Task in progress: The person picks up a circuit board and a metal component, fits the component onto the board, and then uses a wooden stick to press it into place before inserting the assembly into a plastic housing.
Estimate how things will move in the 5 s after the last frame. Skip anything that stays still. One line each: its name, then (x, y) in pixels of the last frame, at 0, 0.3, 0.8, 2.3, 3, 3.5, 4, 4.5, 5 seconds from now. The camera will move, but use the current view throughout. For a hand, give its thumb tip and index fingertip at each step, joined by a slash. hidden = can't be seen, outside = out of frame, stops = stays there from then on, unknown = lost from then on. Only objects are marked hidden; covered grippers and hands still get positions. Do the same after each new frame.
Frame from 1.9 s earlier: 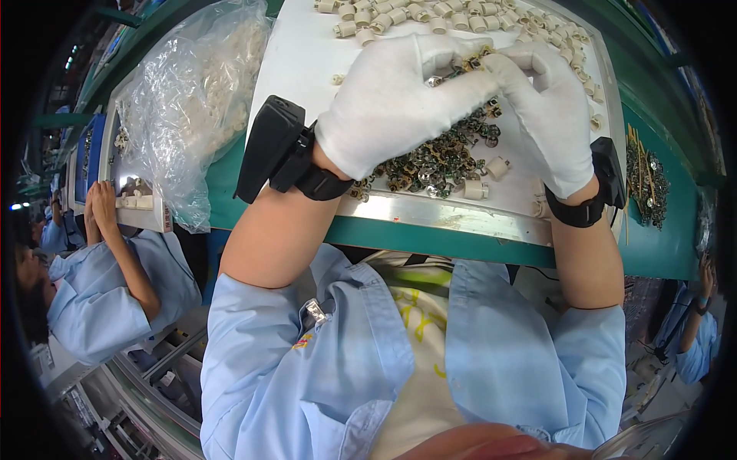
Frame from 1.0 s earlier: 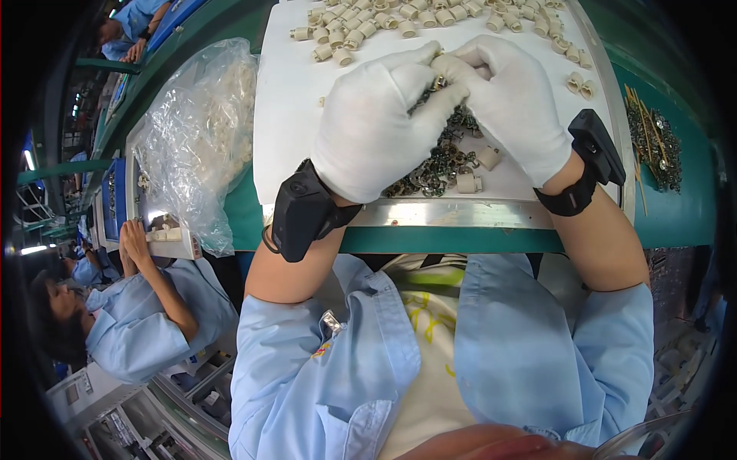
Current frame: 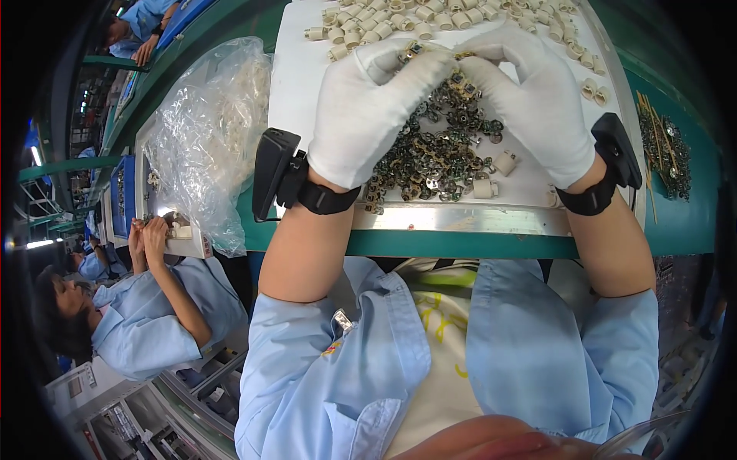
strip of small circuit boards: (428, 51) (449, 67) (444, 64) (433, 45) (436, 46) (449, 51) (446, 49) (455, 57) (455, 62)
left hand: (448, 68)/(448, 51) (437, 57)/(438, 53) (423, 43)/(431, 49) (416, 42)/(428, 44) (417, 44)/(428, 46) (446, 63)/(441, 39) (432, 55)/(434, 46) (444, 60)/(449, 56) (439, 69)/(452, 58)
right hand: (470, 68)/(469, 53) (470, 69)/(461, 72) (477, 69)/(467, 58) (476, 63)/(455, 36) (473, 58)/(455, 27) (474, 70)/(475, 59) (481, 68)/(467, 46) (473, 77)/(468, 64) (476, 79)/(479, 76)

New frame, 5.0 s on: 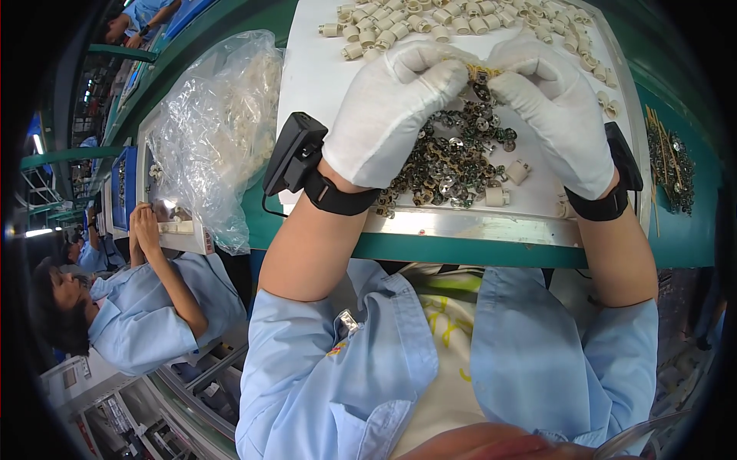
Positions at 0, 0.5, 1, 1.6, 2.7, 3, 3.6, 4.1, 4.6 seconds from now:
strip of small circuit boards: (474, 68) (469, 62) (465, 71) (460, 70) hidden hidden (475, 64) hidden hidden
left hand: (459, 74)/(470, 64) (474, 72)/(473, 58) (480, 79)/(479, 67) (479, 80)/(476, 71) (452, 54)/(455, 44) (457, 57)/(458, 49) (470, 80)/(467, 76) (472, 80)/(465, 86) (468, 77)/(460, 89)
right hand: (494, 86)/(497, 83) (489, 79)/(494, 69) (492, 73)/(495, 67) (490, 70)/(494, 62) (491, 75)/(489, 65) (489, 70)/(485, 67) (487, 75)/(477, 68) (481, 88)/(481, 74) (478, 94)/(487, 81)

